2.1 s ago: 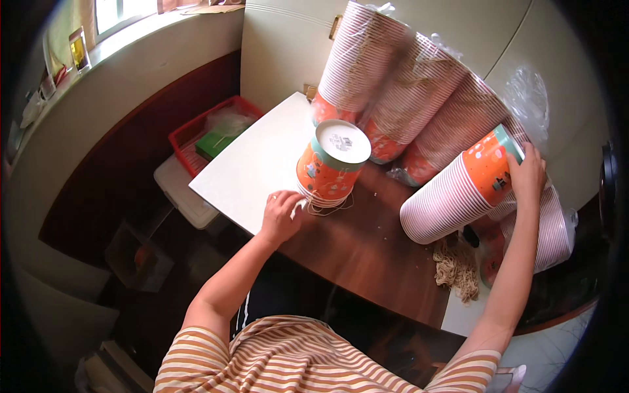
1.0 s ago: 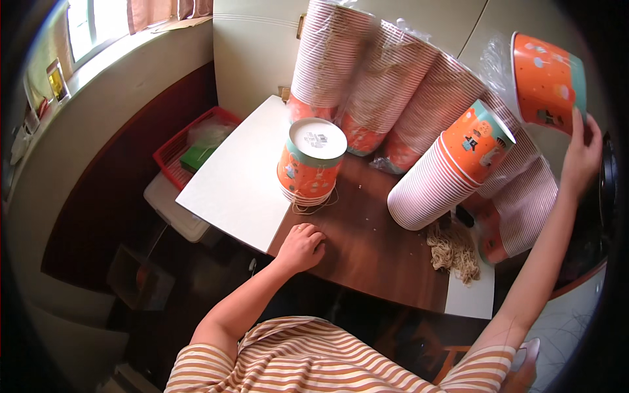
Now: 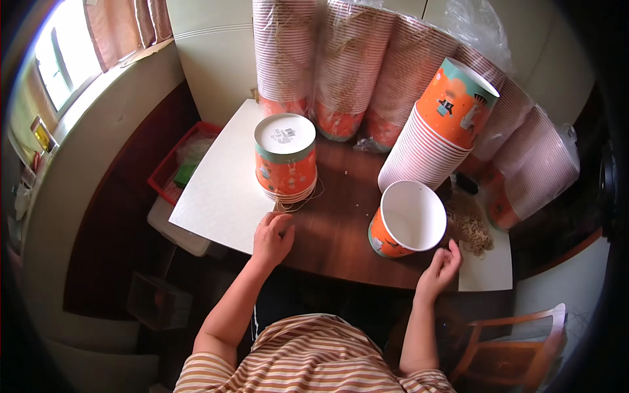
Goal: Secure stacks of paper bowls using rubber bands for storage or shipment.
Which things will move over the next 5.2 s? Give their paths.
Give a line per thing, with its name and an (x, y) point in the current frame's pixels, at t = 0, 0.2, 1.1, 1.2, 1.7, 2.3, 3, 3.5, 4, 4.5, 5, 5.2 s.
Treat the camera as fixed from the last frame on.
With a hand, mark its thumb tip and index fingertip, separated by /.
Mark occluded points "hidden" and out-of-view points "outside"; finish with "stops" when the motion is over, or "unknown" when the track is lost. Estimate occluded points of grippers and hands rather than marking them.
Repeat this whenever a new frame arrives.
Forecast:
left hand: (293, 227)/(291, 218) (292, 221)/(288, 210) (285, 195)/(284, 191) (286, 182)/(284, 172) (299, 159)/(293, 143) (295, 157)/(292, 144) (295, 158)/(292, 145) (294, 159)/(292, 145) (295, 158)/(293, 144) (295, 159)/(293, 144) (273, 162)/(268, 145) (261, 207)/(256, 198)
right hand: (439, 252)/(446, 244) (364, 253)/(363, 247) (318, 205)/(313, 198) (318, 206)/(312, 199) (313, 197)/(315, 196) (314, 198)/(319, 200) (320, 205)/(318, 201) (316, 202)/(313, 198) (322, 194)/(320, 188) (326, 192)/(326, 190) (326, 215)/(326, 204) (330, 236)/(329, 227)

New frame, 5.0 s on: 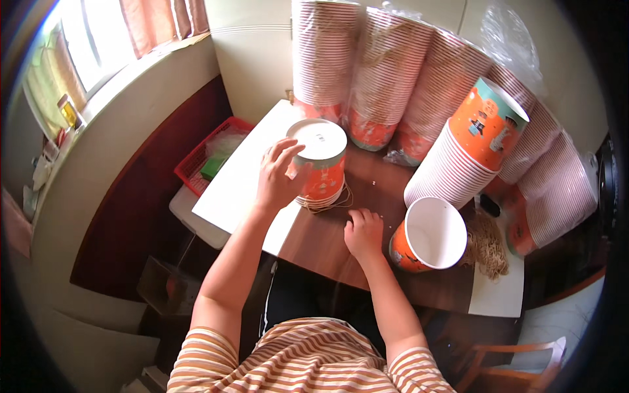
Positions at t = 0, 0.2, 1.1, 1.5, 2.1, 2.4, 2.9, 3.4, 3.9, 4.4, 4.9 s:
orange paper bowl: (429, 235) (429, 235) (423, 234) (419, 238) (408, 240) (414, 238) stops
left hand: (304, 166)/(301, 148) (287, 208)/(283, 199) (332, 253)/(332, 249) (336, 258)/(336, 255) (336, 256)/(335, 254) (333, 254)/(333, 251) (303, 203)/(276, 171) (312, 203)/(279, 170) (304, 198)/(282, 171) (299, 196)/(280, 172) (298, 195)/(280, 166)
right hand: (350, 223)/(351, 213) (352, 245)/(352, 235) (432, 270)/(437, 262) (432, 261)/(441, 247) (385, 266)/(386, 256) (361, 260)/(362, 253) (338, 212)/(342, 199) (335, 211)/(341, 193) (334, 211)/(340, 193) (335, 208)/(340, 194) (336, 195)/(340, 191)

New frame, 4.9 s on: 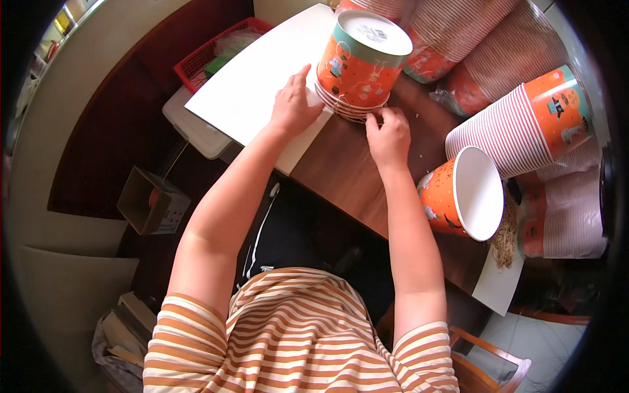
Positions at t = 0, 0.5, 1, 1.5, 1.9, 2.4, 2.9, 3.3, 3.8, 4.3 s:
left hand: (322, 104)/(306, 65) (335, 110)/(309, 64) (337, 107)/(312, 62) (335, 109)/(309, 64) (335, 108)/(308, 65) (336, 108)/(311, 67) (306, 97)/(299, 69) (307, 98)/(305, 77) (306, 99)/(304, 83) (331, 166)/(338, 156)
right hand: (371, 114)/(376, 111) (375, 75)/(386, 41) (379, 59)/(381, 49) (386, 53)/(386, 49) (384, 53)/(384, 48) (383, 54)/(381, 49) (385, 116)/(389, 101) (363, 187)/(366, 174) (435, 259)/(436, 254) (486, 254)/(488, 253)

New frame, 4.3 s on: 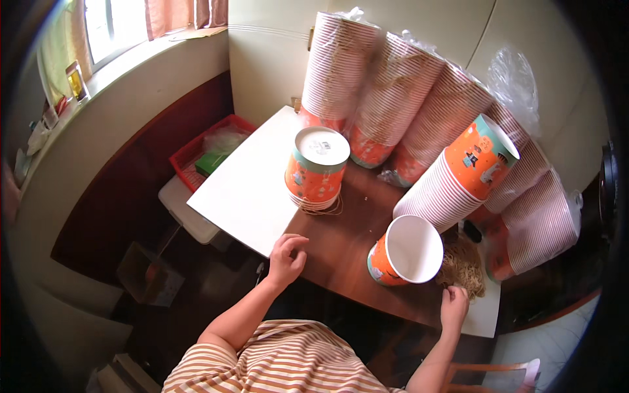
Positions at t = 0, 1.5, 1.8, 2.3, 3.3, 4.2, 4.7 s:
piece of tan twine: hidden (455, 261) (478, 238) (483, 259) (436, 267) (362, 323) (365, 312)
left hand: (300, 248)/(304, 240) (324, 259)/(327, 257) (324, 260)/(328, 258) (332, 260)/(336, 257) (402, 266)/(403, 275) (359, 323)/(357, 331) (352, 304)/(357, 317)
right hand: (447, 291)/(450, 290) (457, 259)/(458, 260) (499, 229)/(495, 230) (520, 241)/(511, 248) (464, 274)/(468, 267) (395, 312)/(399, 288) (372, 313)/(375, 309)

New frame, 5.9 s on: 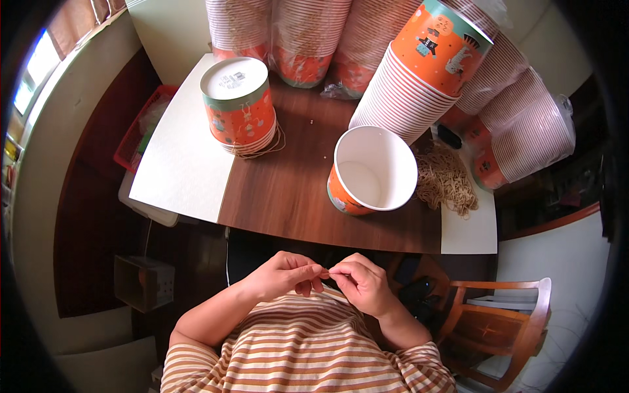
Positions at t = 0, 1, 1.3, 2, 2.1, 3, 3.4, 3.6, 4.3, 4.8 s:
orange paper bowl: (371, 171) (371, 171) (371, 171) (371, 171) (371, 171) (351, 196) stops
piece of tan twine: (329, 274) (329, 267) (329, 269) (347, 271) (353, 269) (395, 291) (327, 170) (324, 170) (315, 169) (313, 167)
left hand: (319, 267)/(326, 277) (322, 278)/(324, 281) (323, 278)/(322, 279) (334, 269)/(339, 263) (346, 215)/(344, 207) (304, 187)/(301, 165) (297, 172)/(299, 168) (299, 172)/(305, 166) (300, 171)/(306, 165) (302, 172)/(309, 164)
right hand: (334, 274)/(334, 270) (335, 278)/(337, 274) (334, 278)/(336, 275) (349, 275)/(352, 272) (361, 267)/(363, 265) (409, 276)/(405, 278) (328, 173)/(329, 175) (325, 169)/(325, 170) (322, 165)/(322, 167) (319, 167)/(318, 169)

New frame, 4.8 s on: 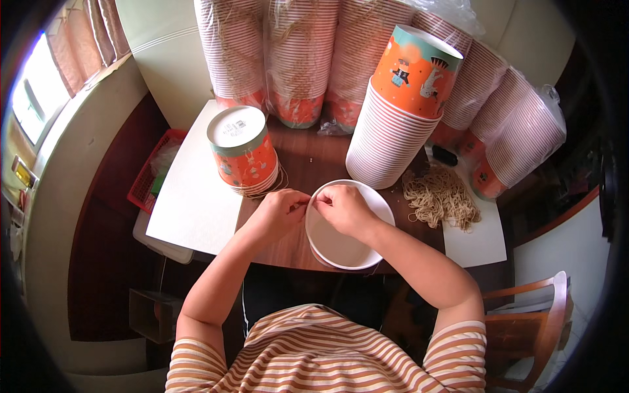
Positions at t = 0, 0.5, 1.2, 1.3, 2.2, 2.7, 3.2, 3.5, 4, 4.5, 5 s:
orange paper bowl: (349, 225) (346, 218) (337, 219) stops
piece of tan twine: (313, 201) (320, 204) (307, 265) (305, 261) (308, 256) (301, 256) (310, 256) stops
left hand: (303, 207)/(309, 199) (297, 211)/(299, 214) (299, 262)/(300, 264) (301, 265)/(302, 268) (303, 267)/(311, 251) (298, 261)/(299, 246) (302, 257)/(305, 245) (304, 262)/(310, 251) (311, 267)/(311, 258) stops
right hand: (318, 201)/(318, 203) (333, 204)/(330, 196) (315, 278)/(314, 274) (314, 277)/(317, 275) (312, 272)/(313, 268) (307, 273)/(307, 269) (312, 274)/(315, 268) (313, 274)/(315, 269) (314, 274)/(318, 270) (316, 274)/(319, 270) (326, 263)/(328, 263)

